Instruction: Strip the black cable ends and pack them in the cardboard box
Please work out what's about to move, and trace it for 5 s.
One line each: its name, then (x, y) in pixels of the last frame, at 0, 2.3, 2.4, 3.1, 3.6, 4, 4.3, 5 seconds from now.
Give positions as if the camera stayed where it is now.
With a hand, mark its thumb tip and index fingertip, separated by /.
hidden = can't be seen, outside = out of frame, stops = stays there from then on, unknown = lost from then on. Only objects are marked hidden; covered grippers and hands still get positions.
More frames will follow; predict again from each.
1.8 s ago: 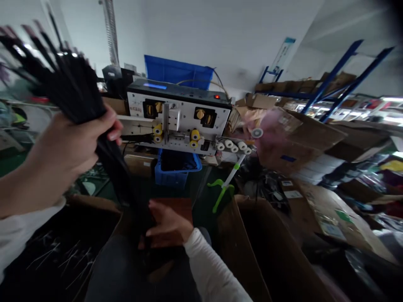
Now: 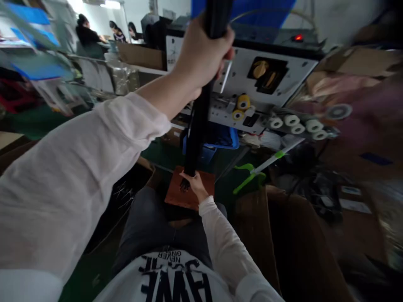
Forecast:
bundle of black cables: (203, 101) (163, 219) (168, 215) (171, 193) (174, 193) (170, 192) (170, 191) (173, 189)
left hand: (231, 31)/(227, 32) (130, 205)/(133, 202) (182, 213)/(183, 199) (181, 195)/(180, 196) (184, 199)/(181, 198) (178, 192)/(179, 193) (178, 194)/(177, 195) (182, 193)/(179, 190)
right hand: (181, 174)/(182, 174) (190, 204)/(190, 205) (188, 206)/(186, 204) (188, 174)/(186, 164) (185, 176)/(183, 175) (187, 183)/(186, 174) (185, 179)/(183, 175) (182, 187)/(184, 188)

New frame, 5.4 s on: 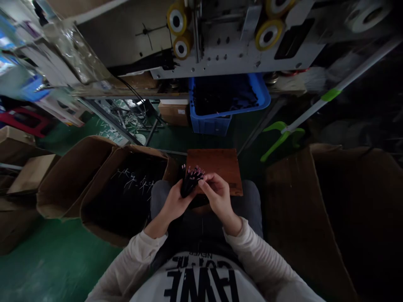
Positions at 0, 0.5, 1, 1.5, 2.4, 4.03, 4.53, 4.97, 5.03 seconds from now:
bundle of black cables: (188, 185) (191, 186) (192, 186) (191, 188) (196, 192) (222, 91) (208, 85) (157, 114) (153, 116)
left hand: (198, 189)/(195, 184) (201, 190)/(200, 180) (201, 194)/(197, 197) (197, 191)/(201, 197) (204, 198)/(210, 204) unknown
right hand: (200, 181)/(202, 182) (211, 177)/(209, 181) (201, 184)/(205, 182) (200, 181)/(207, 180) (207, 190)/(208, 197) (201, 167)/(203, 163) (215, 163)/(216, 160) unknown

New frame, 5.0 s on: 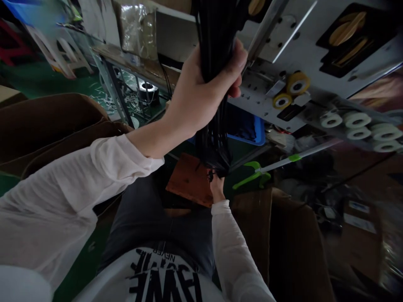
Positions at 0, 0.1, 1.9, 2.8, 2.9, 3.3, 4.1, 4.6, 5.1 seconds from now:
bundle of black cables: (214, 113) (211, 113) (183, 208) (173, 171) (173, 159) (188, 119) (230, 108) (196, 110) (177, 111)
left hand: (241, 61)/(243, 64) (236, 70)/(237, 71) (202, 199)/(202, 196) (188, 173)/(179, 180) (192, 153)/(182, 160) (227, 28)/(224, 42) (292, 18)/(292, 25) (217, 68)/(218, 72) (189, 84)/(190, 89)

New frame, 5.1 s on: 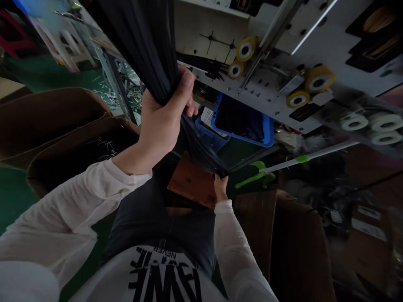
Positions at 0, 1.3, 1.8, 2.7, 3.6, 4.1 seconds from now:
bundle of black cables: (179, 109) (161, 219) (189, 199) (191, 185) (192, 181) (175, 191)
left hand: (192, 80)/(194, 87) (87, 196)/(91, 193) (200, 194)/(200, 192) (197, 189)/(195, 182) (201, 187)/(198, 188) (173, 217)/(178, 207)
right hand: (214, 173)/(213, 170) (206, 202)/(207, 205) (204, 187)/(202, 180) (208, 175)/(212, 166) (203, 178)/(218, 160) (192, 163)/(185, 168)

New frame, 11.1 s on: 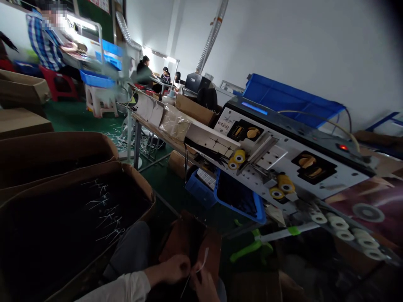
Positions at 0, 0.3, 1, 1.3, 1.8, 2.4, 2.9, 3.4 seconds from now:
bundle of black cables: (195, 252) (195, 252) (195, 252) (195, 252) (195, 252) (195, 252) (195, 252) (185, 279)
white twist tie: (198, 269) (202, 276) (199, 278) (188, 266) (195, 274) (195, 271) (192, 275) (190, 274)
left hand: (187, 272)/(188, 275) (188, 268)/(187, 271) (174, 260)/(182, 260) (184, 258)/(184, 264) (190, 273)/(194, 273) (190, 272)/(193, 271) (187, 270)/(190, 273) outside

